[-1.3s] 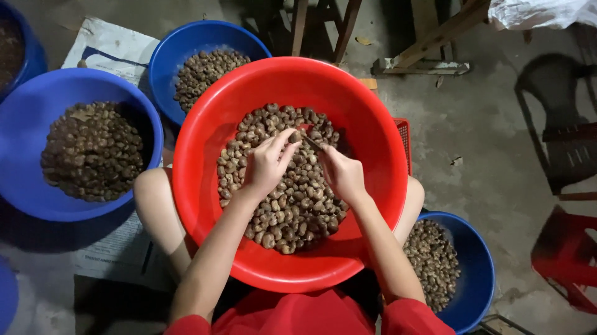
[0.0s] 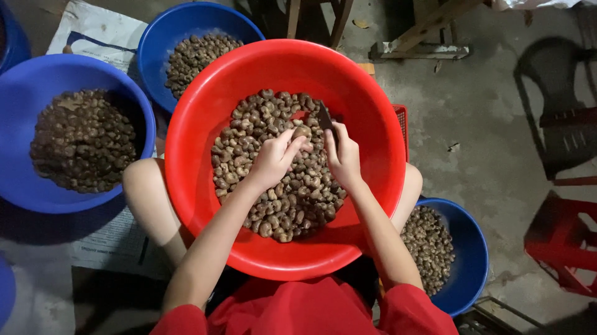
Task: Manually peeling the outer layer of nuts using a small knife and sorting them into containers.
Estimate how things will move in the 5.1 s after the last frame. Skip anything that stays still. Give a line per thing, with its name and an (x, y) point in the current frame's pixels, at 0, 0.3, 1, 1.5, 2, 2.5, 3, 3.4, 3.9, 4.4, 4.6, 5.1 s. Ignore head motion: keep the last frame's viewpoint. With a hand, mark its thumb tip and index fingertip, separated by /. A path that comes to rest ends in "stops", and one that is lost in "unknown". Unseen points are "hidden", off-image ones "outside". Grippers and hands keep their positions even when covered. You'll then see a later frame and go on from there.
small dark knife: (326, 119) (310, 130) (312, 131) (310, 129) (313, 127) (316, 130) (324, 126) (318, 127) (320, 130) (429, 113) (469, 134) (384, 89)
left hand: (303, 138)/(303, 136) (303, 143)/(297, 133) (303, 140)/(295, 132) (302, 142)/(295, 136) (303, 137)/(303, 141) (309, 142)/(308, 143) (307, 142)/(309, 141) (305, 141)/(306, 141) (309, 156)/(304, 147) (312, 177)/(306, 169) (311, 182)/(306, 175) (251, 133)/(247, 122)
right hand: (327, 133)/(325, 127) (319, 140)/(318, 131) (319, 140)/(318, 132) (318, 140)/(320, 131) (319, 139)/(319, 130) (324, 140)/(320, 135) (329, 136)/(325, 131) (324, 138)/(322, 132) (311, 143)/(315, 137) (406, 116)/(413, 116) (451, 126)/(462, 131) (369, 96)/(376, 96)

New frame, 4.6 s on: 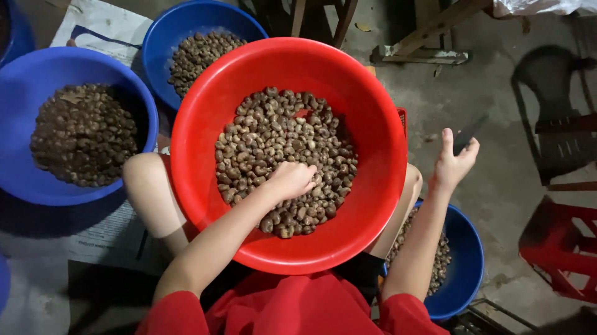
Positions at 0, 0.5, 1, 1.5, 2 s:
small dark knife: (465, 136) (384, 90) (322, 115) (303, 124) (308, 125)
brown cashew nut: hidden hidden (278, 118) (285, 120) (291, 123)
left hand: (310, 182)/(305, 174) (252, 132)/(248, 121) (279, 125)/(277, 121) (286, 124)/(283, 119) (291, 126)/(288, 123)
right hand: (449, 128)/(460, 132) (370, 97)/(376, 97) (322, 126)/(325, 122) (315, 136)/(313, 130) (319, 137)/(317, 130)

